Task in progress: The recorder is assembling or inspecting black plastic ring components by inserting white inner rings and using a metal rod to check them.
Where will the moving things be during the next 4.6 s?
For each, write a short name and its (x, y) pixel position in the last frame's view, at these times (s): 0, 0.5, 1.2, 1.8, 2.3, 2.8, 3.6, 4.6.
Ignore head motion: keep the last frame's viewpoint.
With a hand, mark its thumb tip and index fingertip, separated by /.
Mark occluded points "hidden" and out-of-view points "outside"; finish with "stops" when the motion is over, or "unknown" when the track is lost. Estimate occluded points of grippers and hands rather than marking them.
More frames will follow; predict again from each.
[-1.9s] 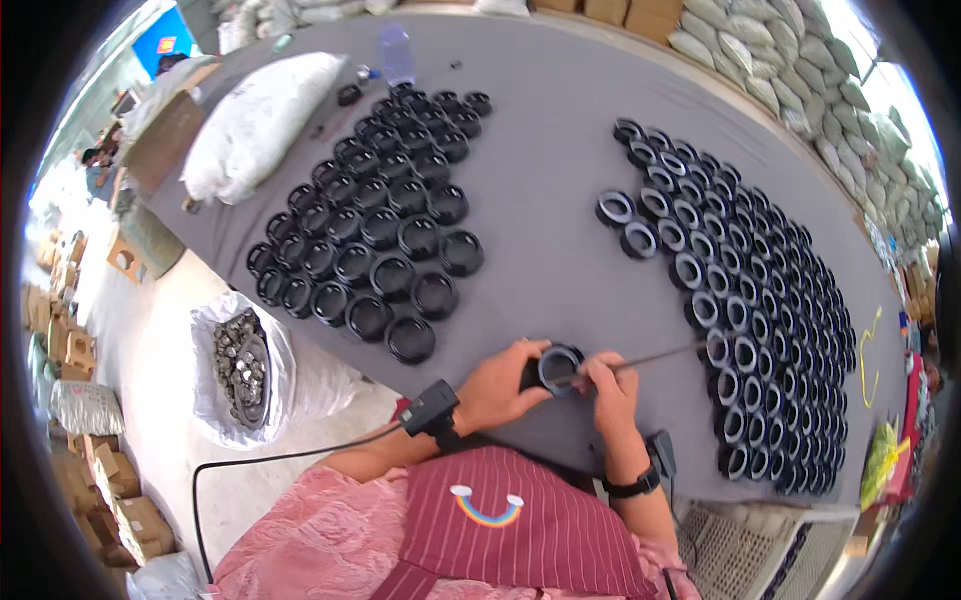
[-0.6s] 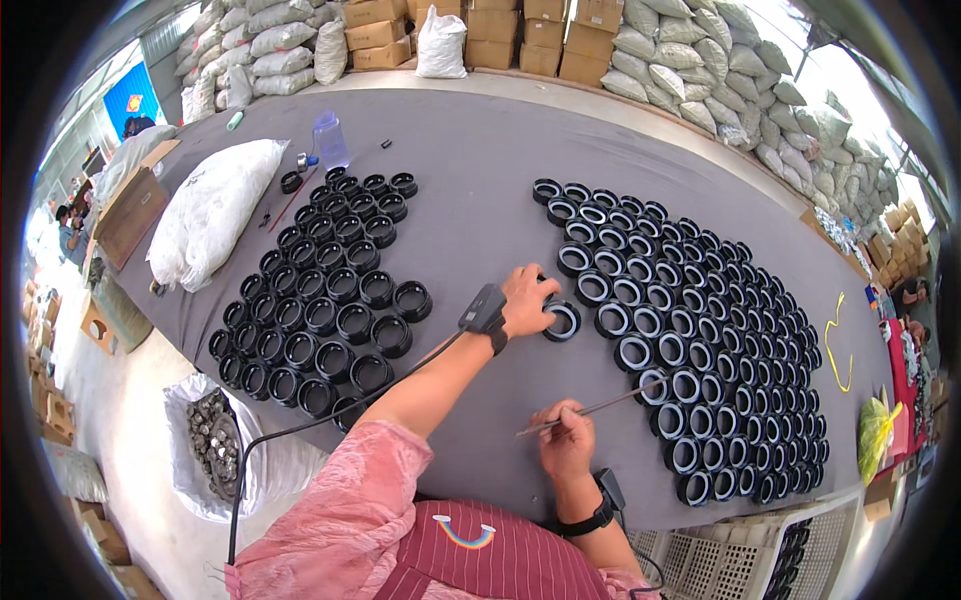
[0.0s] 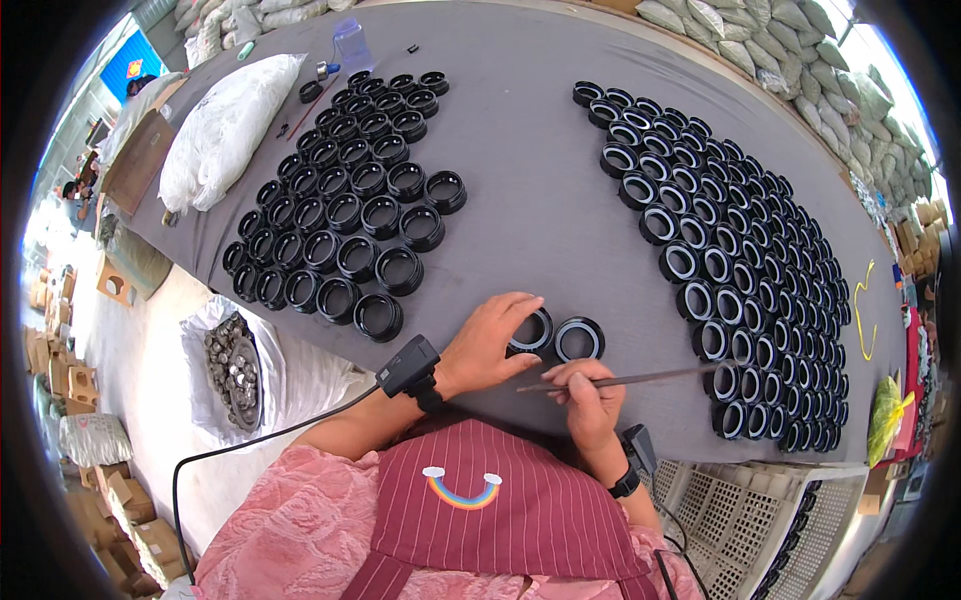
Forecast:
thin metal rod: (628, 378) (613, 384) (630, 355) (609, 344) (686, 365) (647, 386) (639, 409) (675, 395)
black plastic ring: (529, 328) (517, 343) (516, 346) (516, 343) (513, 288) stops
black plastic ring: (580, 340) (580, 340) (580, 340) (580, 340) (593, 320) (552, 362) (554, 367) (560, 326)
left hand: (533, 363)/(541, 302) (503, 376)/(506, 347) (504, 374)/(504, 359) (505, 374)/(506, 314) (513, 322)/(512, 263) (526, 384)/(539, 363) (529, 391)/(535, 375) (533, 349)/(545, 322)
right hand: (586, 370)/(571, 377) (547, 362)/(539, 361) (553, 350)/(552, 355) (531, 345)/(527, 352) (634, 325)/(627, 327) (575, 365)/(575, 366) (582, 361)/(584, 362) (627, 378)/(612, 382)

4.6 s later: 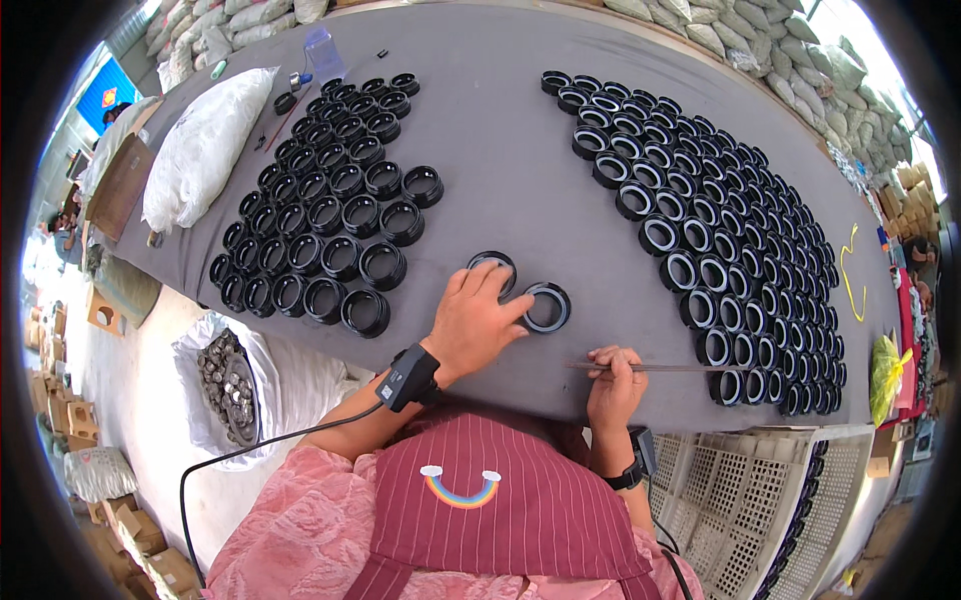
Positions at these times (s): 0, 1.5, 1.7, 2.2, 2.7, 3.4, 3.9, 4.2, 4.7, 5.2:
thin metal rod: (668, 367) (644, 367) (641, 366) (640, 368) (637, 370) (653, 389) (654, 383) (767, 457) (756, 447) (764, 419)
black plastic ring: (491, 271) (520, 232) (518, 216) (487, 163) hidden hidden hidden hidden hidden hidden
black plastic ring: (545, 307) (572, 252) (575, 251) (530, 182) (438, 160) hidden hidden hidden (475, 156) (475, 156)
left hand: (521, 334)/(530, 305) (555, 216)/(546, 191) (559, 268)/(573, 235) (524, 203)/(519, 192) (444, 161)/(425, 160) (581, 97)/(577, 80) (556, 100)/(562, 97) (565, 100)/(559, 78) (655, 287)/(680, 260) (687, 372)/(719, 341)
right hand: (618, 355)/(603, 360) (596, 363)/(584, 371) (591, 361)/(579, 372) (593, 364)/(582, 373) (587, 365)/(577, 375) (601, 385)/(587, 395) (611, 372)/(594, 381) (734, 444)/(715, 449) (733, 453)/(751, 450) (752, 439)/(760, 430)

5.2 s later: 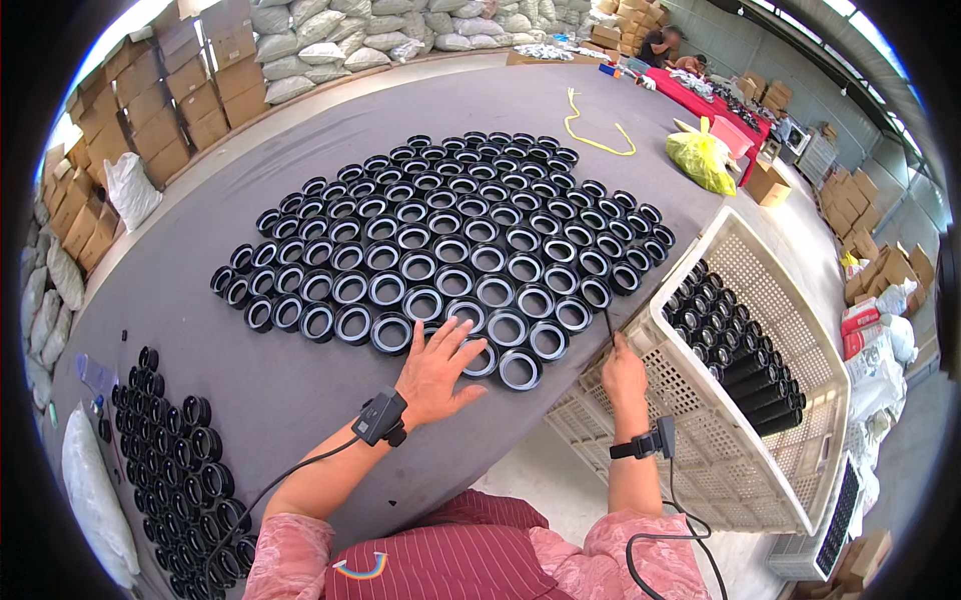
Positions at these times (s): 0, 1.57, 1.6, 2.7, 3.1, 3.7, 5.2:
thin metal rod: (610, 327) (594, 363) (597, 361) (607, 338) (599, 327) hidden hidden
black plastic ring: (518, 369) (518, 369) (518, 369) (518, 369) (518, 369) hidden (291, 457)
black plastic ring: (548, 340) (548, 340) (548, 340) (548, 340) (548, 340) (530, 367) (357, 439)
black plastic ring: (595, 294) (586, 311) (587, 306) (582, 304) (574, 312) (580, 313) (378, 365)
left hand: (480, 390)/(480, 343) (527, 421)/(537, 374) (526, 421)/(536, 374) (515, 423)/(518, 386) (523, 420)/(532, 377) (531, 424)/(550, 388) (378, 493)/(378, 464)
right hand: (615, 352)/(618, 336) (607, 384)/(604, 366) (610, 388)/(607, 371) (627, 373)/(623, 354) (630, 344)/(616, 332) (589, 355)/(587, 335) (414, 343)/(409, 346)

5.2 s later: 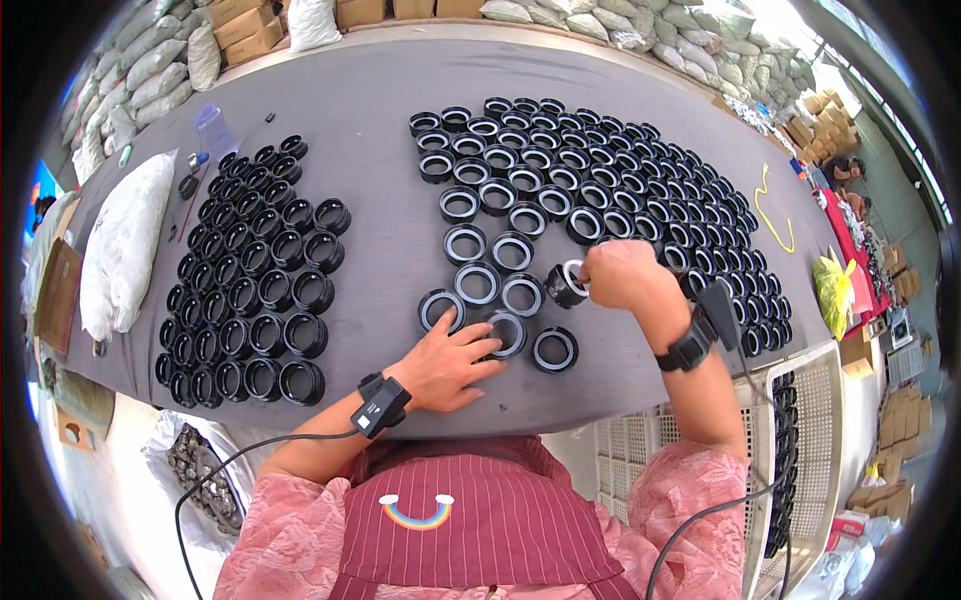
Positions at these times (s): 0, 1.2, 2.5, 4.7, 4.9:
thin metal rod: hidden (612, 396) (527, 393) (559, 422) (547, 414)
black plastic ring: (440, 312) (451, 364) (430, 398) (375, 342) (375, 342)
black plastic ring: (478, 283) (478, 283) (478, 283) (453, 404) (450, 399)
black plastic ring: (568, 282) (549, 268) stops
left hand: (477, 393)/(501, 366) (469, 402)/(442, 359) (420, 427)/(413, 410) (446, 440)/(446, 399) (433, 430)/(433, 415)
right hand: (603, 284)/(591, 284) (620, 370)/(594, 373) (456, 406)/(462, 409) (496, 410)/(483, 407) (478, 414)/(475, 416)

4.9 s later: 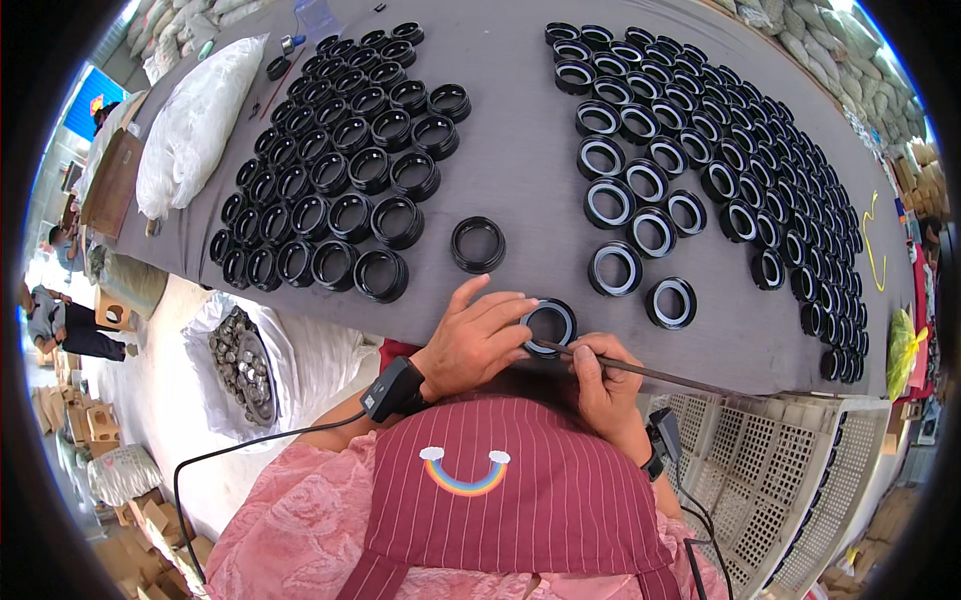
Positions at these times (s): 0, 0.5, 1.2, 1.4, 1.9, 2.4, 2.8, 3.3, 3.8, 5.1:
thin metal rod: (649, 372) (662, 350) (670, 354) (670, 360) (647, 365) (639, 357) (637, 363) (641, 370) (650, 367) (680, 340)
black plastic ring: (478, 243) (478, 243) (478, 243) (478, 243) (478, 243) (490, 240) (484, 142) (423, 65) stops
black plastic ring: (547, 327) (547, 327) (550, 329) (542, 318) (560, 292) (540, 266) (539, 168) (457, 81) hidden hidden
black plastic ring: (614, 268) (614, 268) (614, 268) (614, 268) (614, 268) (614, 268) (614, 268) (614, 268) (614, 268) (561, 315)
left hand: (518, 357)/(524, 340) (519, 351)/(522, 339) (528, 332)/(523, 322) (522, 298)/(517, 301) (511, 306)/(498, 265) (522, 297)/(526, 270) (526, 201)/(516, 180) (456, 97)/(450, 90) (598, 277)/(616, 226) (537, 344)/(540, 324)
right hand: (576, 352)/(572, 353) (582, 341)/(584, 345) (624, 332)/(614, 334) (632, 336)/(621, 337) (572, 331)/(572, 329) (572, 335)/(568, 333) (576, 345)/(570, 344) (578, 354)/(574, 350) (584, 352)/(575, 350) (592, 331)/(595, 334)

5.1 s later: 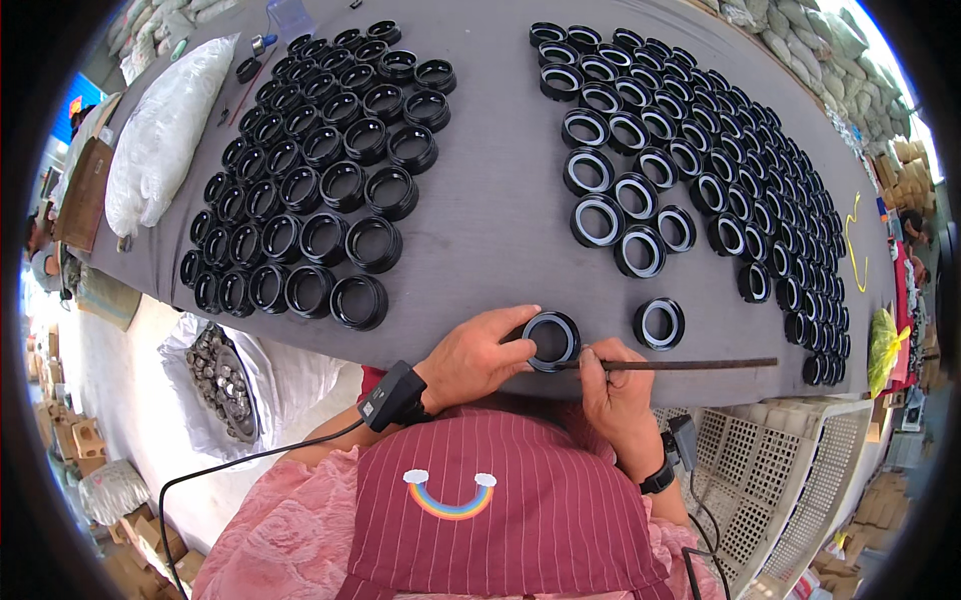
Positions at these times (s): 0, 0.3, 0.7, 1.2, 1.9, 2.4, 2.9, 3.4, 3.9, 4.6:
thin metal rod: (671, 364) (659, 390) (681, 380) (711, 385) (648, 395) (674, 352) (654, 373) (683, 360) (668, 366) hidden
black plastic ring: (550, 340) (552, 340) (551, 331) (514, 262) (514, 262) (514, 262) (514, 262) (514, 262) (514, 224) (450, 55)
black plastic ring: (658, 322) (658, 322) (658, 322) (652, 324) (549, 341) (554, 348) (555, 344) (509, 322) (524, 285) hidden
left hand: (524, 368)/(528, 349) (526, 368)/(531, 349) (531, 354)/(529, 339) (482, 229)/(471, 233) (531, 379)/(530, 347) (534, 383)/(526, 358) (535, 379)/(529, 354) (487, 293)/(468, 284) (514, 257)/(545, 223) (436, 43)/(433, 39)
right hand: (582, 355)/(585, 359) (591, 340)/(592, 338) (648, 347)/(633, 349) (658, 340)/(658, 341) (569, 366)/(572, 367) (591, 347)/(596, 349) (578, 352)/(577, 353) (651, 340)/(640, 346) (617, 350)/(609, 357) (613, 347)/(606, 358)

